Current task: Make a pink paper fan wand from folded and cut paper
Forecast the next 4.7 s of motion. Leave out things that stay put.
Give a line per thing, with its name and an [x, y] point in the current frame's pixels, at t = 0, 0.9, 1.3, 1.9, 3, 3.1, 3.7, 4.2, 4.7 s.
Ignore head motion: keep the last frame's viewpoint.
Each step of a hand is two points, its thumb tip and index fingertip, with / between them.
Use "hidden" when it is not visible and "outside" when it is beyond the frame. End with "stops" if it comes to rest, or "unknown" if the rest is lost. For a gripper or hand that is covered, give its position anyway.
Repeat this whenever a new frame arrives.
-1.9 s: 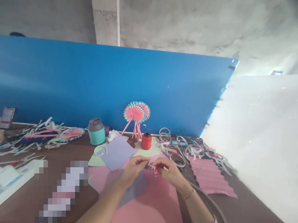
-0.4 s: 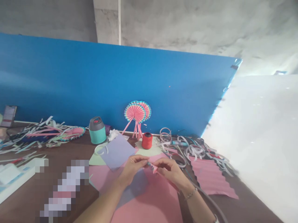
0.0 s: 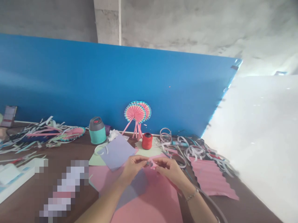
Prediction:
left hand: [150, 161]/[150, 160] [150, 163]/[152, 162] [151, 164]/[153, 163] [150, 165]/[154, 165] [153, 171]/[153, 167] [153, 171]/[153, 166] [151, 169]/[153, 167] [149, 167]/[153, 166] [146, 161]/[148, 160]
right hand: [153, 167]/[151, 163] [154, 167]/[151, 168] [154, 167]/[152, 169] [154, 168]/[153, 171] [155, 168]/[152, 170] [155, 168]/[152, 169] [154, 168]/[152, 170] [152, 169]/[153, 172] [158, 169]/[157, 168]

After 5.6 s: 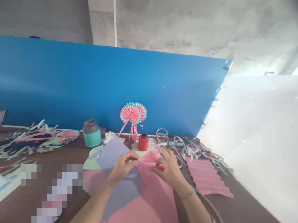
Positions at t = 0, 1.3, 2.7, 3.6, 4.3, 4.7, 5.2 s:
pleated pink paper with blue edges: [149, 159] [142, 163] [142, 164] [133, 157] [139, 159] stops
left hand: [139, 160]/[140, 160] [135, 165]/[145, 155] [139, 155]/[142, 157] [128, 147]/[130, 148] [135, 153]/[139, 154] stops
right hand: [152, 168]/[157, 170] [147, 170]/[154, 176] [153, 175]/[155, 179] [150, 171]/[151, 170] [150, 173]/[145, 163] [148, 169]/[146, 160] [149, 168]/[148, 168]

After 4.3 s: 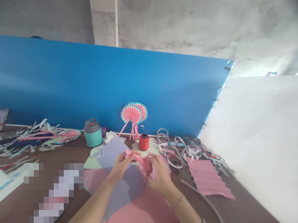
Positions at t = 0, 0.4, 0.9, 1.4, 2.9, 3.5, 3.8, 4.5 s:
right hand: [150, 173]/[145, 163] [149, 169]/[146, 160] [149, 168]/[148, 168] [148, 169]/[147, 168] [150, 167]/[148, 167] [151, 168]/[148, 165] [151, 168]/[148, 166] [150, 172]/[146, 170]

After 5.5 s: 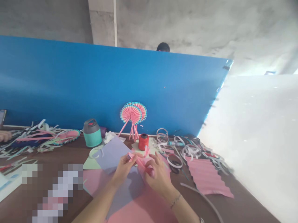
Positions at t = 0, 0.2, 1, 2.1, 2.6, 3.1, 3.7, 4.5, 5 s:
left hand: [139, 155]/[142, 156] [139, 156]/[142, 157] [137, 153]/[139, 153] [144, 160]/[146, 159] [141, 158]/[145, 157] [139, 160]/[143, 159] [141, 160]/[144, 159] [138, 157]/[141, 157] [131, 150]/[133, 150]
right hand: [149, 174]/[145, 169] [147, 177]/[144, 172] [153, 167]/[149, 169] [150, 165]/[148, 167] [152, 168]/[149, 169] [151, 166]/[148, 168] [150, 164]/[148, 168] [147, 169]/[145, 166] [148, 169]/[148, 173]

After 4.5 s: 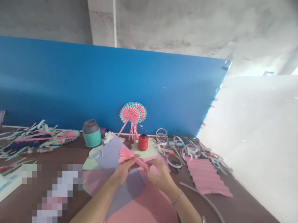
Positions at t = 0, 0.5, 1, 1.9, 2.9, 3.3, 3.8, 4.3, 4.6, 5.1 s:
left hand: [137, 157]/[141, 157] [130, 150]/[133, 150] [128, 149]/[132, 147] [138, 160]/[140, 159] [142, 160]/[144, 162] [143, 160]/[143, 166] [143, 162]/[142, 163] [140, 159]/[138, 162] [141, 159]/[139, 162] [138, 156]/[136, 161]
right hand: [146, 169]/[144, 166] [148, 169]/[147, 173] [146, 167]/[148, 171] [145, 168]/[145, 172] [146, 169]/[142, 163] [145, 168]/[141, 165] [145, 167]/[141, 165] [144, 169]/[141, 157] [145, 168]/[139, 159] [144, 167]/[142, 161]

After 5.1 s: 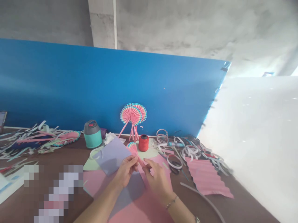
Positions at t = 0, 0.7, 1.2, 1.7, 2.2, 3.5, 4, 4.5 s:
pleated pink paper with blue edges: [139, 159] [134, 157] [130, 155] [132, 168] [126, 157] [134, 162] [132, 162] [135, 163]
red thread spool: [143, 144] [143, 143] [152, 136] [149, 148] [156, 138] [146, 146] stops
left hand: [139, 157]/[136, 162] [134, 154]/[131, 161] [128, 151]/[131, 147] [130, 163]/[136, 158] [125, 154]/[124, 157] [134, 158]/[134, 162] [133, 158]/[131, 163] unknown
right hand: [145, 167]/[142, 161] [145, 146]/[146, 138] [157, 131]/[153, 135] [149, 136]/[139, 145] [160, 134]/[159, 135] [153, 154]/[152, 155] [150, 163]/[146, 160] [146, 160]/[143, 164]

